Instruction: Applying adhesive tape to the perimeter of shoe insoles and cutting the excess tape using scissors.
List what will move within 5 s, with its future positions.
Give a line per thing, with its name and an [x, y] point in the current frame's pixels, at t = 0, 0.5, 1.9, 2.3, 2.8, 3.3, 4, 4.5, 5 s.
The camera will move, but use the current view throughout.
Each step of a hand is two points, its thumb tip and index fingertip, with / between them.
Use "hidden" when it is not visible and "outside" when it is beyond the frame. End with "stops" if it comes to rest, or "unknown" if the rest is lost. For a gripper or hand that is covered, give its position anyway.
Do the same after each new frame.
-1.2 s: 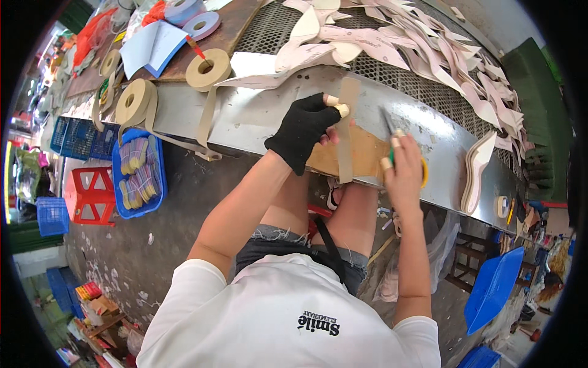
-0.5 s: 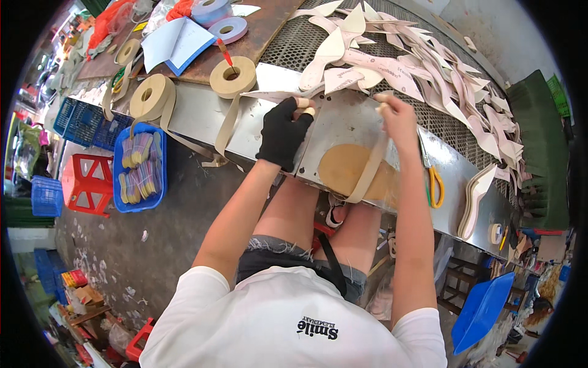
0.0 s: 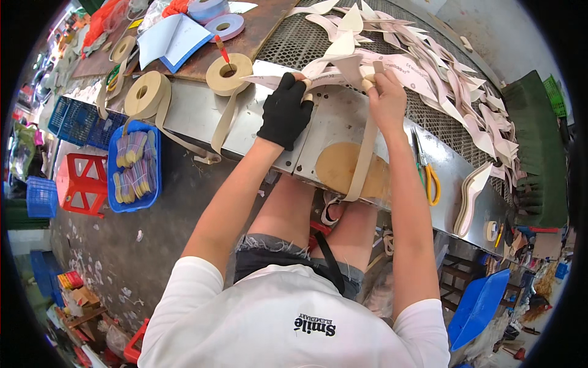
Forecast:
beige adhesive tape strip: [366, 149] [366, 189] [377, 193] [373, 193] [369, 195] [374, 199] [396, 205] [395, 191] [410, 200]
pink and white pointed insole: [345, 71] [367, 140] [358, 153] [357, 155] [355, 156] [361, 161] [372, 176] [381, 184] [370, 206]
left hand: [309, 100]/[308, 85] [347, 118]/[345, 98] [346, 139]/[349, 123] [345, 139]/[349, 125] [344, 142]/[354, 124] [349, 144]/[364, 140] [370, 162]/[380, 153] [367, 178]/[380, 169] [358, 217]/[345, 201]
right hand: [367, 84]/[371, 82] [391, 164]/[389, 164] [379, 146]/[377, 139] [368, 142]/[370, 136] [366, 143]/[368, 137] [375, 157]/[377, 150] [393, 179]/[392, 173] [395, 190]/[396, 184] [422, 195]/[422, 204]

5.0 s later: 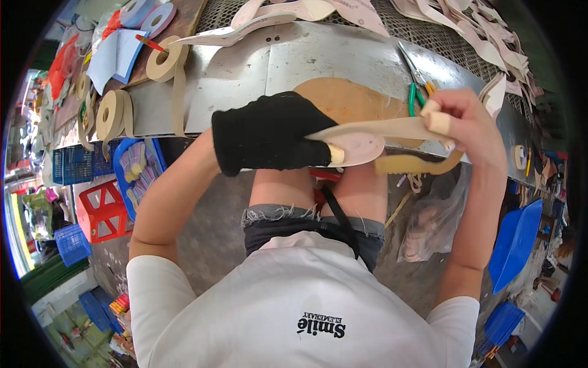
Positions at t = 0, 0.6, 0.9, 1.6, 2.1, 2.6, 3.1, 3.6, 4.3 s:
green and yellow handled scissors: [418, 83] [418, 83] [418, 83] [418, 83] [418, 90] [425, 118] [332, 209] [401, 108] [401, 108]
beige adhesive tape strip: [404, 129] [359, 91] [354, 86] [341, 86] [322, 115] [285, 125] [292, 154] [295, 101] [351, 94]
pink and white pointed insole: [349, 147] [332, 120] [338, 119] [322, 117] [302, 134] [273, 149] [285, 176] [312, 148] [337, 147]
left hand: [334, 166]/[320, 148] [325, 78]/[339, 79] [322, 68]/[330, 53] [331, 81]/[347, 84] [314, 108]/[318, 98] [256, 122]/[277, 114] [263, 149]/[283, 140] [303, 118]/[324, 116] [342, 139]/[341, 124]
right hand: [419, 118]/[425, 131] [368, 135]/[372, 131] [362, 124]/[373, 118] [375, 122]/[372, 111] [420, 102]/[426, 92] [414, 146]/[418, 130] [320, 230]/[340, 211] [384, 142]/[389, 133] [352, 126]/[364, 133]

